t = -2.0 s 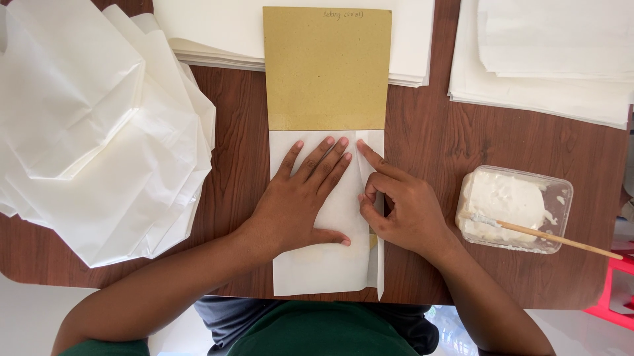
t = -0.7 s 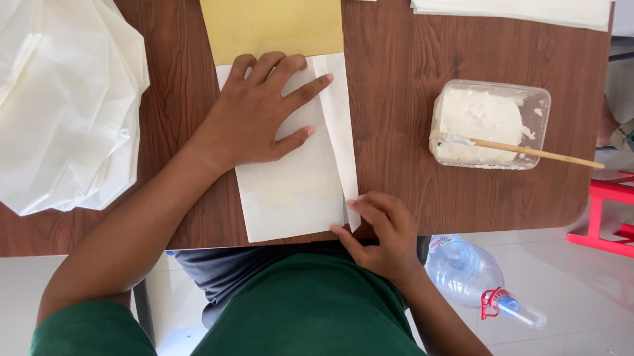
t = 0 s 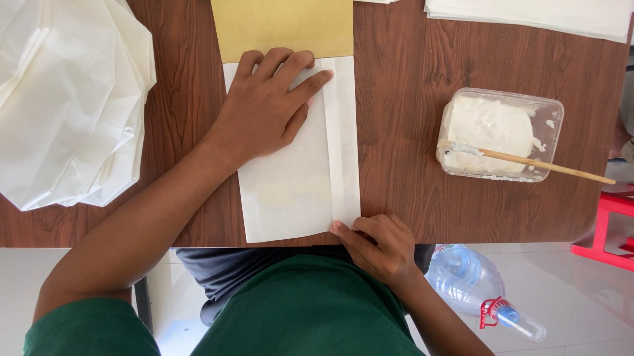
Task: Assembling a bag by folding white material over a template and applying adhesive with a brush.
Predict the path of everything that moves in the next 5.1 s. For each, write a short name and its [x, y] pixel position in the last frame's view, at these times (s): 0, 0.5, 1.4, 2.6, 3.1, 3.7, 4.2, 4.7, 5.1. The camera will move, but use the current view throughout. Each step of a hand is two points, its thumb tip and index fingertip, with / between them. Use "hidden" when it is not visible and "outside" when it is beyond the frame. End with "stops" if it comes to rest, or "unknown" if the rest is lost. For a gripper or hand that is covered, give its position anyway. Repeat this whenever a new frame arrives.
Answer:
white paper bag: [295, 148] [293, 149] [292, 153] [299, 151] [297, 156] [296, 163] [295, 158] [291, 149] [292, 142]
left hand: [305, 95]/[323, 74] [302, 94]/[318, 74] [292, 91]/[314, 70] [286, 237]/[309, 225] [263, 214]/[297, 194] [285, 209]/[290, 180] [278, 185]/[275, 179] [278, 159]/[268, 157] [284, 135]/[279, 136]
right hand: [334, 225]/[335, 223] [331, 237]/[333, 224] [325, 216]/[322, 147] [385, 198]/[375, 192] [373, 195]/[366, 190] [349, 187]/[350, 185] [333, 182]/[342, 184] [307, 152]/[314, 153] [307, 133]/[316, 141]

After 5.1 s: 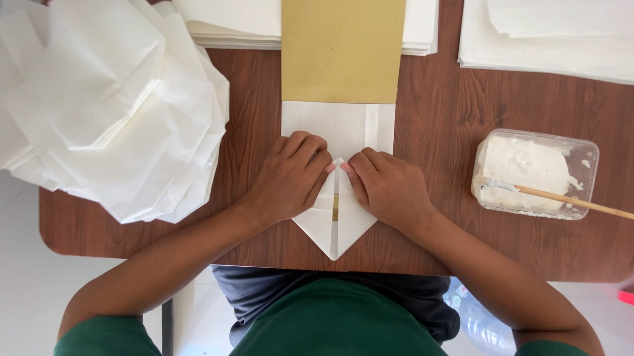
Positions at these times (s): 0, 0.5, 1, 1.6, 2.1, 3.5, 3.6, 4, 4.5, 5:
left hand: [331, 166]/[325, 166] [323, 154]/[324, 152] [324, 161]/[328, 157] [325, 172]/[341, 150] [323, 175]/[344, 151] [315, 186]/[308, 190] [313, 185]/[303, 190] [312, 182]/[303, 188] [305, 185]/[311, 188] [304, 185]/[305, 187]
right hand: [351, 165]/[357, 172] [346, 160]/[355, 165] [348, 158]/[355, 161] [344, 159]/[362, 165] [320, 271]/[303, 212] [362, 186]/[365, 185] [362, 187]/[367, 187] [356, 184]/[364, 180] stops

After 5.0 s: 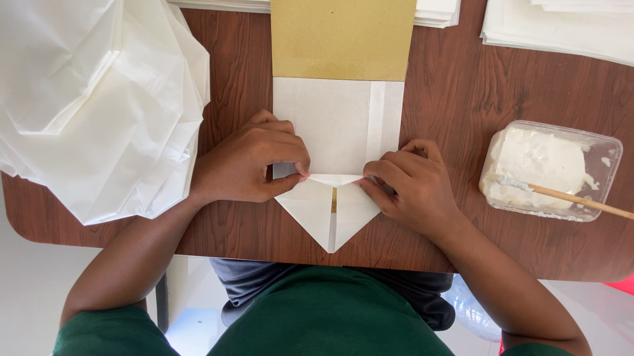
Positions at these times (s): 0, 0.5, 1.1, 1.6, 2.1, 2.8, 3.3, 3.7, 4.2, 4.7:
left hand: [301, 177]/[301, 180] [304, 180]/[301, 182] [318, 182]/[312, 187] [322, 185]/[307, 184] [322, 198]/[311, 182] [314, 192]/[308, 185] [319, 177]/[303, 183] [321, 176]/[306, 182] [316, 173]/[313, 176] [320, 159]/[324, 153]
right hand: [362, 174]/[366, 175] [371, 184]/[360, 184] [343, 184]/[352, 175] [344, 189]/[347, 174] [336, 195]/[341, 175] [345, 190]/[342, 173] [346, 183]/[343, 172] [344, 180]/[344, 172] [357, 173]/[355, 174] [360, 161]/[357, 154]

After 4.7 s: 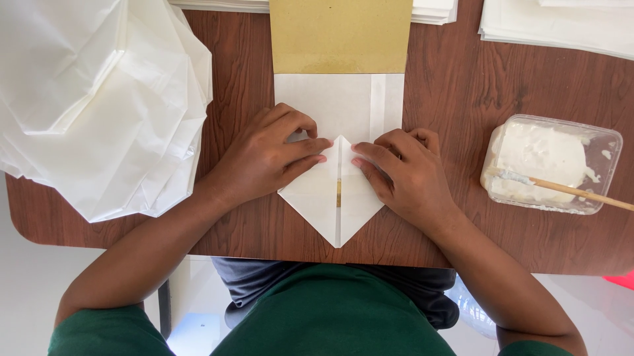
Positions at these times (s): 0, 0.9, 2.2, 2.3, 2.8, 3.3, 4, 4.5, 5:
white paper bag: [339, 154] [339, 153] [339, 152] [339, 153] [339, 153] [339, 155] [338, 161] [332, 170] [334, 164]
left hand: [321, 155]/[325, 149] [319, 158]/[329, 148] [325, 155]/[332, 123] [326, 149]/[329, 124] [327, 155]/[332, 147] [329, 159]/[339, 139] [320, 155]/[329, 138] [316, 171]/[312, 173] [309, 171]/[306, 177]
right hand: [361, 156]/[357, 149] [362, 158]/[349, 144] [362, 157]/[354, 149] [362, 157]/[351, 145] [360, 156]/[353, 141] [362, 159]/[349, 137] [321, 302]/[307, 242] [370, 205]/[370, 175] [345, 168]/[362, 171]

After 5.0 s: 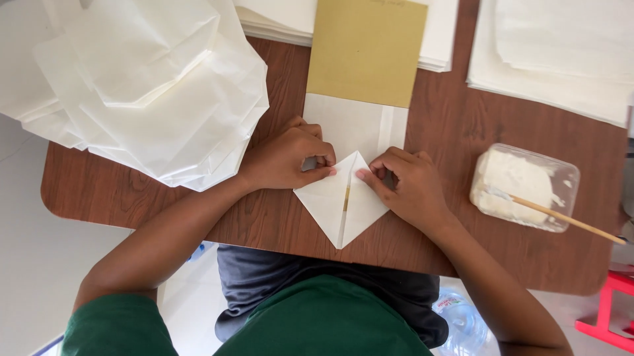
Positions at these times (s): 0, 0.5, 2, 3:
left hand: [330, 170]/[326, 174] [338, 167]/[335, 171] [352, 173]/[342, 173] [347, 185]/[334, 176]
right hand: [359, 172]/[373, 175] [375, 172]/[374, 170] [369, 177]/[366, 168] [345, 193]/[353, 165]

